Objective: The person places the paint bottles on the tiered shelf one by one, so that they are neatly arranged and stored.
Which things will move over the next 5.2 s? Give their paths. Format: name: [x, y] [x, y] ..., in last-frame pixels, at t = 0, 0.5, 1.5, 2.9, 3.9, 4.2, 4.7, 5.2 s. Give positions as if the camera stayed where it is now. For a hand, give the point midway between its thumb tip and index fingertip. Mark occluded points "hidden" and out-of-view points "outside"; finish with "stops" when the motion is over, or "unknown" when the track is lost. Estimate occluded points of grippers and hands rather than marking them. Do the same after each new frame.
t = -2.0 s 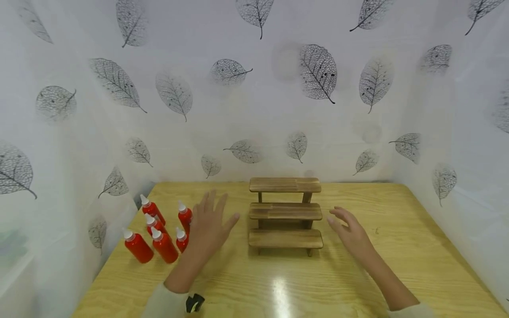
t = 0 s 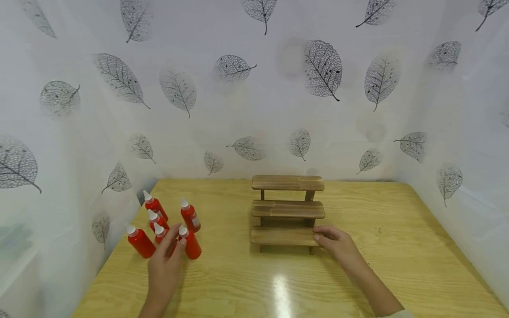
red paint bottle: [190, 243] [190, 243] [212, 222] [304, 165] stops
left hand: [181, 230] [184, 232] [207, 212] [307, 152] [244, 178] [215, 198] [161, 222] [160, 232]

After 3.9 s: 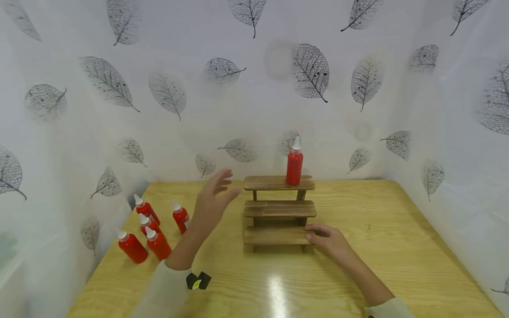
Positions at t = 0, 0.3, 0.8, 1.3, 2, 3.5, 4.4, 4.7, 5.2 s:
red paint bottle: [158, 245] [158, 245] [158, 245] [158, 245] [164, 244] [269, 169] [271, 165] stops
left hand: [235, 179] [206, 200] [152, 225] [151, 236] [158, 234] [268, 158] [258, 157] [238, 171] [199, 193]

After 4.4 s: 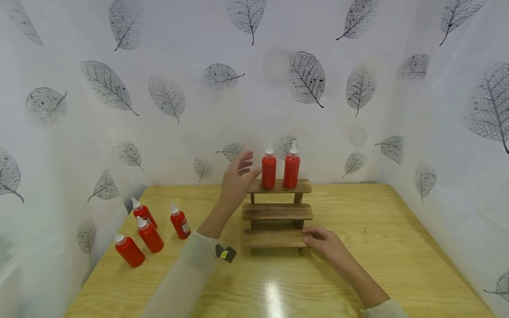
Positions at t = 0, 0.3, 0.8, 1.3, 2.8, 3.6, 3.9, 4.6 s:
red paint bottle: [180, 223] [180, 223] [180, 223] [180, 223] [208, 215] [252, 196] [268, 192] [288, 193]
left hand: [256, 159] [237, 174] [197, 195] [179, 208] [204, 204] [250, 183] [270, 181] [291, 183]

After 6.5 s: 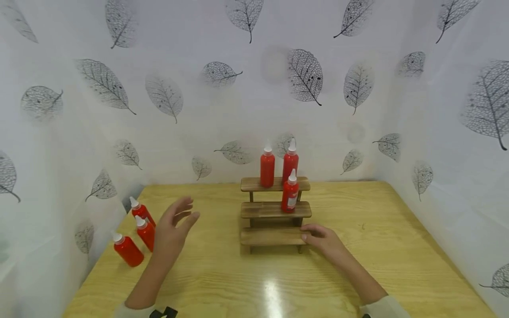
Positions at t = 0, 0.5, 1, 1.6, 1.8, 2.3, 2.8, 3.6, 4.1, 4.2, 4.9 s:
red paint bottle: [128, 250] [128, 250] [128, 250] [128, 250] [127, 251] [127, 251] [134, 246] [194, 226] [227, 212] [234, 209] [260, 195]
left hand: [195, 205] [150, 223] [113, 231] [114, 236] [115, 238] [115, 238] [123, 233] [191, 213] [226, 201] [234, 197] [261, 184]

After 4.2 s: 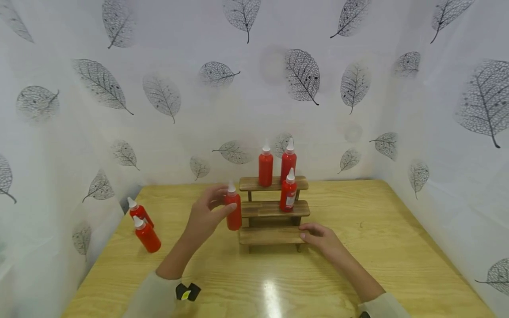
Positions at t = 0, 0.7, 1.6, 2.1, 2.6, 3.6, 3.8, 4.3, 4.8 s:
red paint bottle: [233, 208] [259, 195] [267, 193] stops
left hand: [232, 197] [259, 183] [268, 182] [245, 189] [197, 203] [133, 227] [137, 227] [139, 227] [143, 224]

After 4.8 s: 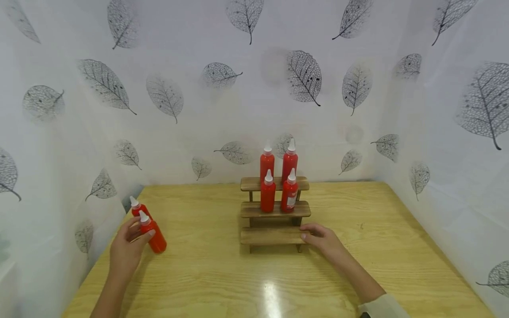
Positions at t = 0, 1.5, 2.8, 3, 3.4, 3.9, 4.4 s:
red paint bottle: [153, 234] [247, 220] [290, 220] stops
left hand: [145, 223] [247, 211] [292, 213] [288, 213] [256, 213] [203, 209] [155, 209]

